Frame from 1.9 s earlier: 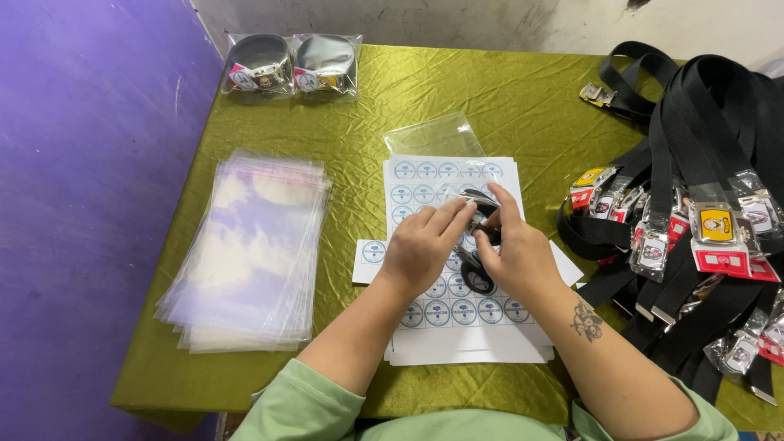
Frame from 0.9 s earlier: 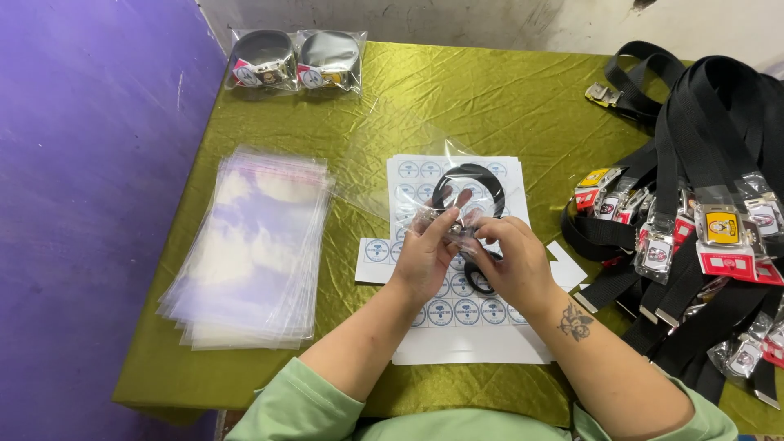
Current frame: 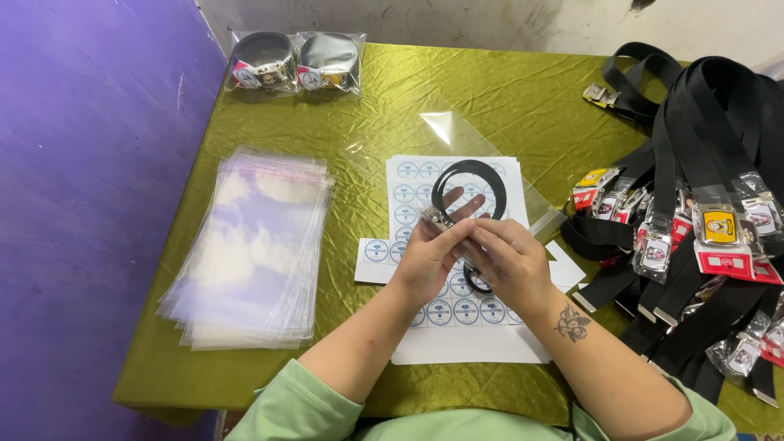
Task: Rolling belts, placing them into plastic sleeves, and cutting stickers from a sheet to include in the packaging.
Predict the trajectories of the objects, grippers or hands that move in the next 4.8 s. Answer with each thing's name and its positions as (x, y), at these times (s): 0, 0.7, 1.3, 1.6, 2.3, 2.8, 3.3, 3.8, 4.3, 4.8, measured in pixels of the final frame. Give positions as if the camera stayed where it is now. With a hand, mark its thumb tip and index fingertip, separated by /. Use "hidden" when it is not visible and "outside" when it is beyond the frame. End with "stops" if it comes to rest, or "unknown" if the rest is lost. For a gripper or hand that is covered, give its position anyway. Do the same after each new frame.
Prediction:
rolled black belt: (468, 195) (457, 194) (465, 196) (458, 190) (471, 187) (459, 181) (442, 186) (438, 180) (406, 177) (402, 165)
clear plastic sleeve: (447, 181) (454, 191) (466, 200) (470, 200) (483, 208) (474, 205) (466, 207) (476, 206) (447, 207) (456, 153)
left hand: (470, 223)/(461, 189) (435, 201)/(444, 181) (444, 207)/(456, 188) (440, 203)/(453, 187) (463, 217)/(470, 198) (457, 219)/(451, 183) (404, 194)/(439, 170) (435, 212)/(447, 176) (394, 193)/(416, 174) (376, 184)/(401, 164)
right hand: (466, 237)/(466, 230) (460, 236)/(458, 215) (456, 239)/(462, 219) (457, 241)/(465, 210) (471, 231)/(470, 210) (471, 232)/(466, 215) (463, 240)/(467, 219) (457, 245)/(468, 204) (515, 226)/(480, 204) (513, 121)/(479, 120)

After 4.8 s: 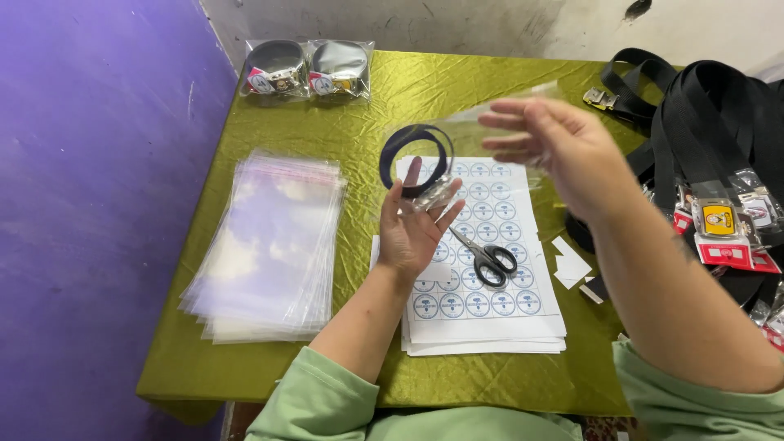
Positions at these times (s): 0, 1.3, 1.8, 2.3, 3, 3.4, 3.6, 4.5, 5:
rolled black belt: (416, 162) (469, 202) (479, 204) (455, 196) (430, 187) (432, 177) stops
clear plastic sleeve: (472, 147) (550, 202) (566, 209) (519, 193) (474, 185) (475, 175) stops
black-handled scissors: (481, 255) (481, 255) (481, 255) (481, 255) (481, 255) (481, 255) (484, 251) (556, 199) (568, 193)
strip of round blue logo stickers: (421, 272) (421, 272) (421, 272) (421, 272) (421, 272) (413, 256) (417, 256) (499, 206) (508, 192)
left hand: (393, 180)/(415, 162) (452, 196)/(467, 188) (475, 236)/(463, 180) (453, 207)/(441, 191) (405, 199)/(400, 172) (400, 254)/(384, 224) (390, 254)/(387, 233) (476, 207)/(472, 200) (491, 213)/(494, 215)
right hand: (527, 115)/(494, 116) (531, 225)/(505, 176) (521, 212)/(511, 201) (549, 170)/(513, 187) (542, 159)/(534, 169) (524, 218)/(523, 218) (498, 269)/(499, 258) (520, 227)/(531, 215) (526, 215)/(544, 206)

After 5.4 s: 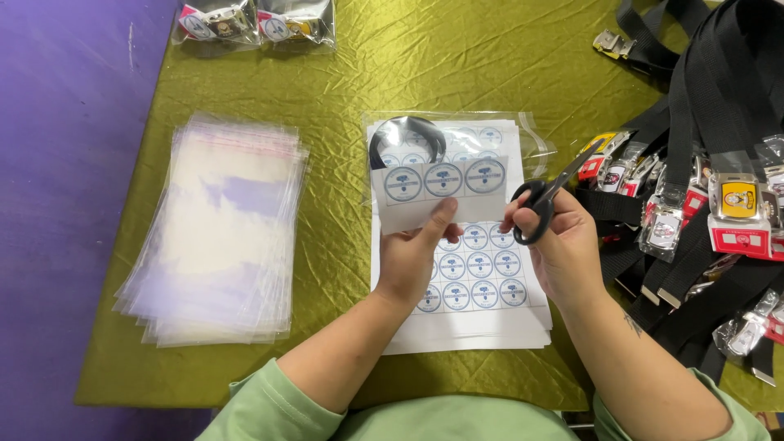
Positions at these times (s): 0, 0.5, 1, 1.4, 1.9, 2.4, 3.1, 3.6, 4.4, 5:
black-handled scissors: (549, 194) (446, 266) (462, 258) (464, 258) (464, 256) (462, 252) (463, 251) (465, 251) stops
strip of round blue logo stickers: (441, 194) (411, 187) (424, 194) (429, 197) (431, 198) (427, 196) (426, 197) (433, 200) (440, 205) (442, 208)
left hand: (452, 200)/(454, 202) (427, 200)/(406, 176) (451, 217)/(424, 185) (454, 219)/(429, 185) (451, 222)/(429, 187) (442, 213)/(419, 177) (441, 214)/(420, 184) (448, 215)/(421, 181) (453, 224)/(428, 188) (454, 227)/(431, 189)
right hand: (511, 211)/(519, 203) (443, 315)/(427, 268) (452, 300)/(438, 254) (447, 292)/(439, 252) (448, 290)/(441, 254) (443, 279)/(446, 269) (443, 274)/(449, 272) (447, 274)/(452, 269) stops

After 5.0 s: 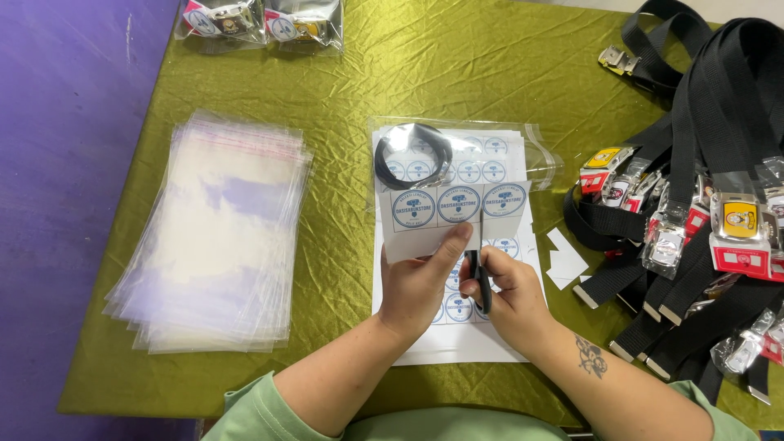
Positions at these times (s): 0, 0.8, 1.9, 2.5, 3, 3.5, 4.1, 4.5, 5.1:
black-handled scissors: (479, 263) (483, 263) (476, 269) (474, 269) (477, 271) (477, 271) (485, 282) (478, 272) (472, 270)
strip of round blue logo stickers: (456, 219) (460, 223) (439, 250) (435, 249) (439, 253) (439, 257) (434, 275) (432, 266) (427, 275)
left hand: (465, 239)/(441, 198) (469, 245)/(452, 208) (448, 212)/(442, 207) (439, 214)/(436, 212) (441, 220)/(440, 221) (444, 220)/(440, 221) (445, 226)/(443, 226) (441, 229)/(434, 205) (433, 240)/(461, 214)
right hand: (460, 283)/(464, 279) (462, 281)/(466, 278) (465, 289)/(469, 290) (465, 291)/(469, 293) (467, 292)/(477, 292) stops

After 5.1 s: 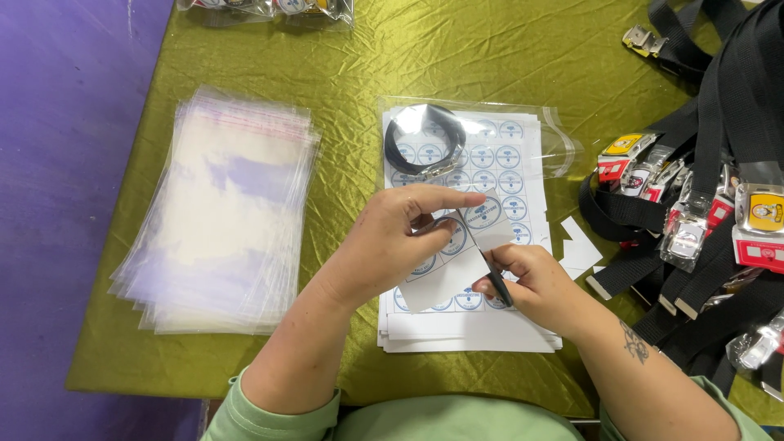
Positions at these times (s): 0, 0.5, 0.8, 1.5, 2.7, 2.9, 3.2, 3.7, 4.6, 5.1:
black-handled scissors: (485, 258) (484, 255) (481, 251) (600, 210) (500, 253) stops
strip of round blue logo stickers: (441, 262) (441, 260) (441, 259) (470, 273) stops
single blue logo sticker piece: hidden hidden (486, 208) (502, 226) (486, 199) stops
left hand: (448, 226)/(479, 199) (449, 225)/(478, 195) (450, 218)/(474, 184) (496, 224)/(493, 193) (484, 210)/(480, 204) (486, 213)/(482, 207) (494, 216)/(489, 207) (495, 219)/(492, 211) (490, 215)/(485, 206) (489, 214)/(485, 206)
right hand: (475, 278)/(488, 284) (478, 276)/(492, 286) (475, 272)/(488, 283) (543, 210)/(557, 210) (488, 289)/(473, 268) (487, 289)/(474, 267) (488, 289)/(475, 268) (489, 291)/(478, 270) (481, 284)/(479, 276) (479, 279)/(480, 275)

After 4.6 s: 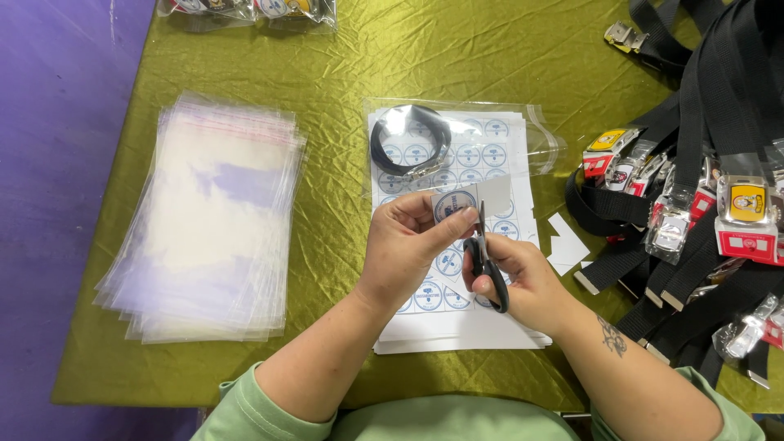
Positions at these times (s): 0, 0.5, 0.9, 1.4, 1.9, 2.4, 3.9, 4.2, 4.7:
black-handled scissors: (483, 251) (482, 249) (483, 248) (478, 248) (477, 248) (477, 247) (482, 250) (481, 250) (467, 246)
single blue logo sticker piece: (470, 202) (470, 201) (471, 201) (466, 203) (464, 203) (464, 204) (471, 213) (470, 213) (425, 181)
left hand: (473, 215)/(469, 206) (472, 214)/(468, 206) (472, 215)/(468, 205) (455, 203)/(450, 199) (451, 201)/(445, 205) (451, 202)/(446, 203) (462, 208)/(458, 210) (461, 209)/(457, 210) (422, 176)/(416, 181)

